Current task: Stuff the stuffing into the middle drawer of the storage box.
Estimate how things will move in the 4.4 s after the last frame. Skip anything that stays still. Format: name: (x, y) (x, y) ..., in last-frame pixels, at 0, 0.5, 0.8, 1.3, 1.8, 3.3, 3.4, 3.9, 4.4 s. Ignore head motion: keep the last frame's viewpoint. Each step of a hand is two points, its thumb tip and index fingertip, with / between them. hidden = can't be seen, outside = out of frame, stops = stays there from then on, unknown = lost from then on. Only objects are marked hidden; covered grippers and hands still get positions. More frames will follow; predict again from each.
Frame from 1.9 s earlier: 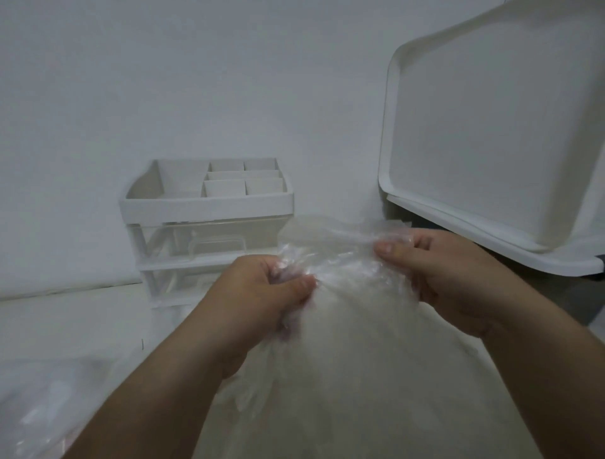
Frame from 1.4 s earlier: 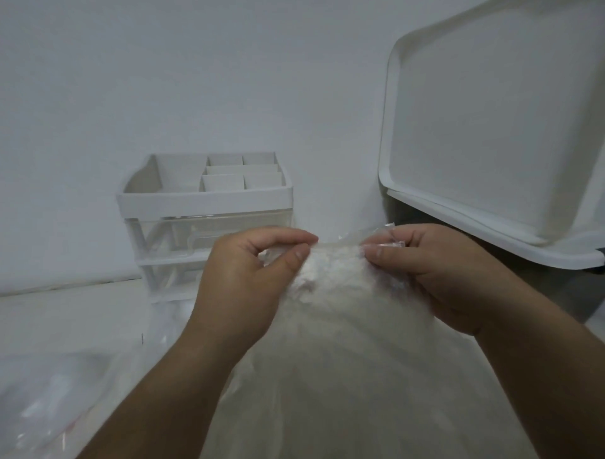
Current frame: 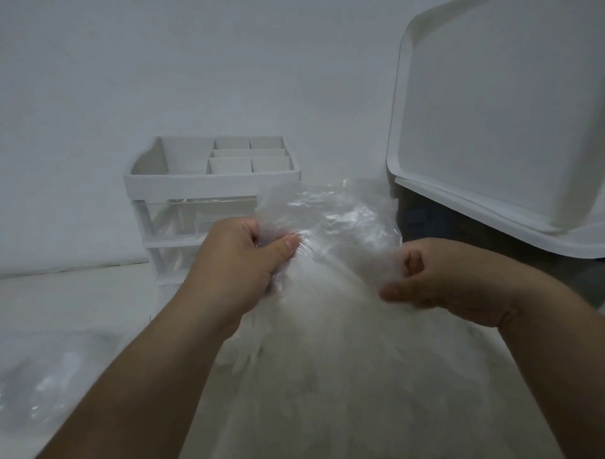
clear plastic disposable glove: (331, 279) (391, 257) (393, 256) (425, 226) (375, 261) (331, 228) (299, 248) (249, 268) (242, 273)
left hand: (296, 237)/(295, 250) (303, 257)/(304, 278) (285, 212)/(367, 255) (381, 300)/(390, 363) (364, 232)/(330, 286) (243, 157)/(248, 168) (215, 203)/(222, 215) (203, 245)/(224, 267) (190, 271)/(182, 304)
right hand: (380, 301)/(368, 293) (421, 206)/(419, 205) (417, 201)/(425, 202) (462, 161)/(465, 156) (398, 191)/(395, 224) (361, 185)/(326, 228) (360, 197)/(332, 220) (342, 204)/(321, 236) (294, 223)/(283, 198)

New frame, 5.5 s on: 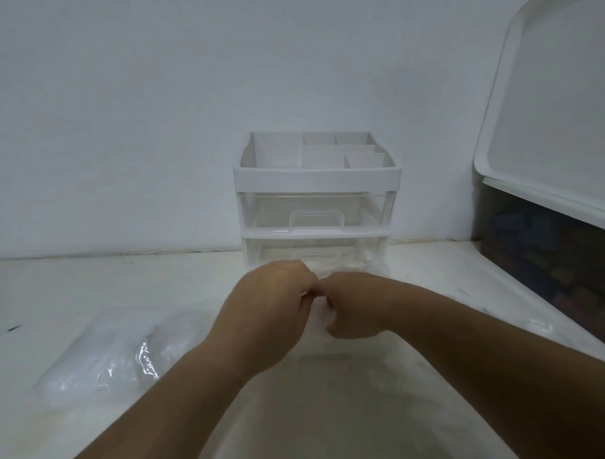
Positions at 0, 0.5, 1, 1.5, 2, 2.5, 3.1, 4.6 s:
clear plastic disposable glove: (323, 305) (311, 298) (313, 306) (327, 311) (337, 307) (337, 307) (292, 306) (292, 306)
left hand: (310, 286)/(321, 292) (280, 308)/(270, 310) (266, 313)/(270, 308) (330, 328)/(329, 300) (325, 331)/(321, 296) (322, 334)/(317, 297) (449, 310)/(424, 256) (519, 383)/(495, 361)
right hand: (326, 317)/(312, 306) (317, 307)/(315, 313) (345, 319)/(315, 285) (340, 316)/(320, 305) (392, 361)/(342, 329) (386, 354)/(336, 326) (510, 359)/(496, 349) (535, 343)/(532, 314)

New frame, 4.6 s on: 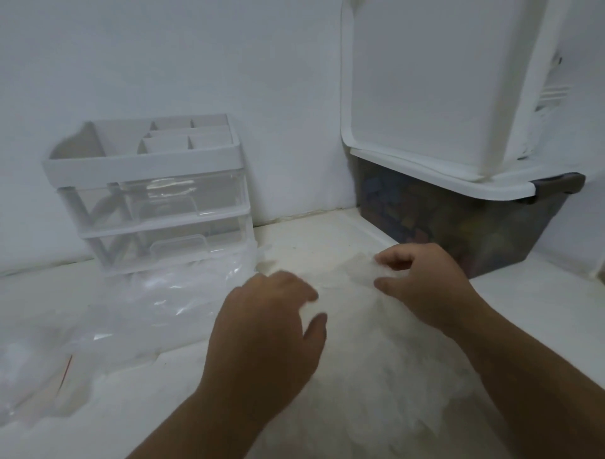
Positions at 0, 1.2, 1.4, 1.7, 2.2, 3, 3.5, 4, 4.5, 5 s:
clear plastic disposable glove: (369, 331) (360, 322) (362, 317) (361, 316) (371, 320) (350, 301) (339, 299) (343, 300) (333, 281) (320, 287)
left hand: (334, 312)/(324, 300) (340, 271)/(334, 259) (346, 282)/(331, 242) (343, 270)/(335, 237) (348, 274)/(350, 266) (316, 246)/(320, 247) (297, 241)/(297, 231) (308, 246)/(310, 246) (292, 222)/(292, 217) (285, 229)/(289, 217)
right hand: (375, 280)/(374, 257) (378, 275)/(372, 238) (376, 267)/(374, 267) (373, 282)/(365, 261) (386, 272)/(399, 261) (365, 300)/(359, 275) (388, 300)/(359, 280) (423, 298)/(358, 269) (392, 283)/(383, 240) (327, 238)/(326, 235)

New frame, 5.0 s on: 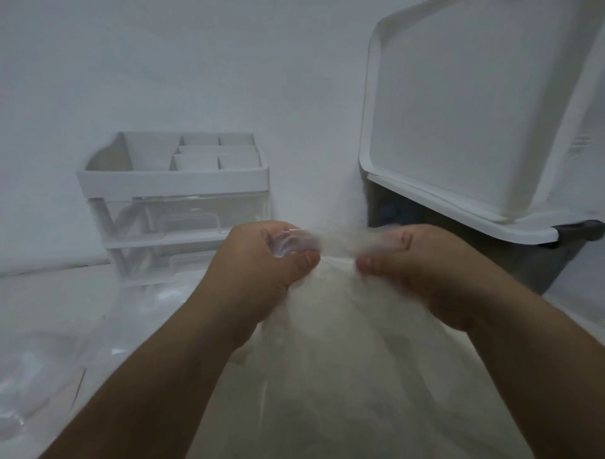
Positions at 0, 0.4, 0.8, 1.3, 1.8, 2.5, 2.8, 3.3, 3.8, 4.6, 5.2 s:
clear plastic disposable glove: (340, 317) (347, 267) (367, 264) (336, 301) (313, 250) (181, 296) (168, 303) (185, 318) (198, 316) stops
left hand: (311, 257)/(316, 246) (316, 310)/(308, 260) (311, 289)/(272, 212) (312, 276)/(290, 287) (268, 237)/(241, 256) (166, 297)/(138, 301) (157, 304)/(120, 286) (177, 322)/(202, 295) (184, 340)/(207, 282) (175, 342)/(198, 297) (176, 339)/(197, 296)
right hand: (353, 271)/(351, 267) (355, 212)/(358, 215) (369, 215)/(369, 216) (309, 262)/(308, 252) (366, 227)/(359, 193) (215, 303)/(212, 275) (210, 317)/(193, 286) (194, 328)/(187, 299) (219, 331)/(221, 300) (237, 374)/(224, 333) (256, 366)/(229, 318)

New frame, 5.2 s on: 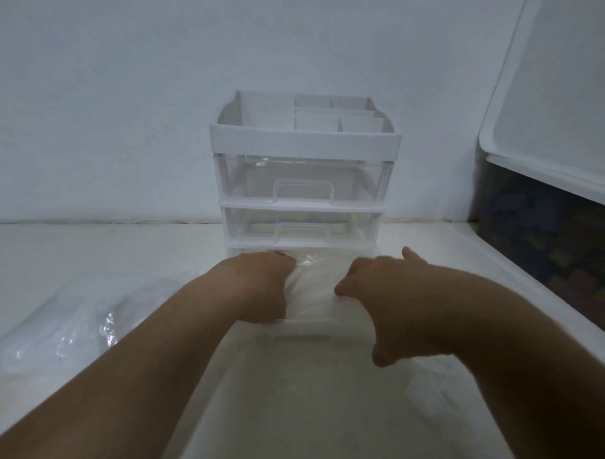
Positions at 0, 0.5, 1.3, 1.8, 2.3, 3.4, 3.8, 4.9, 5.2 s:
clear plastic disposable glove: hidden hidden (499, 377) (536, 385) (526, 387) (549, 400) (531, 393) (546, 375) (546, 376)
left hand: (276, 308)/(294, 268) (261, 272)/(278, 273) (423, 297)/(450, 292) (521, 382)/(489, 322) (465, 319)/(463, 343) (506, 345)/(500, 294) (432, 322)/(475, 326) (476, 326)/(495, 316) (497, 326)/(522, 307)
right hand: (368, 354)/(334, 296) (373, 357)/(335, 289) (533, 319)/(540, 337) (534, 338)/(525, 309) (529, 351)/(517, 301) (540, 331)/(568, 328) (542, 343)/(543, 321) (517, 316)/(532, 302) (514, 324)/(529, 309)

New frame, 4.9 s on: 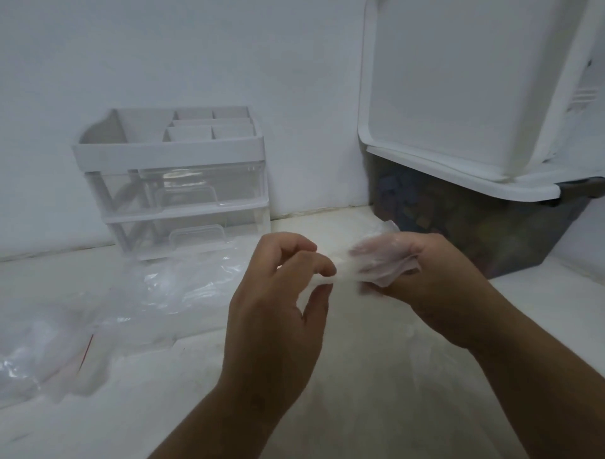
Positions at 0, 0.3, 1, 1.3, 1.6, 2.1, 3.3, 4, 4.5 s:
clear plastic disposable glove: (369, 308) (367, 309) (370, 310) (353, 323) (349, 328) (344, 333) (354, 301) (354, 314) (332, 305)
left hand: (320, 283)/(325, 271) (328, 278)/(341, 260) (353, 282)/(345, 294) (336, 277)/(340, 263) (350, 283)/(337, 280) (336, 264)/(322, 275) (333, 273)/(291, 219) (329, 284)/(327, 286) (285, 266)/(296, 274)
right hand: (359, 270)/(360, 256) (356, 276)/(357, 261) (352, 282)/(349, 262) (334, 300)/(326, 277) (326, 307)/(312, 284) (322, 307)/(317, 293) (376, 255)/(370, 263) (378, 243)/(364, 257) (374, 318)/(364, 302)

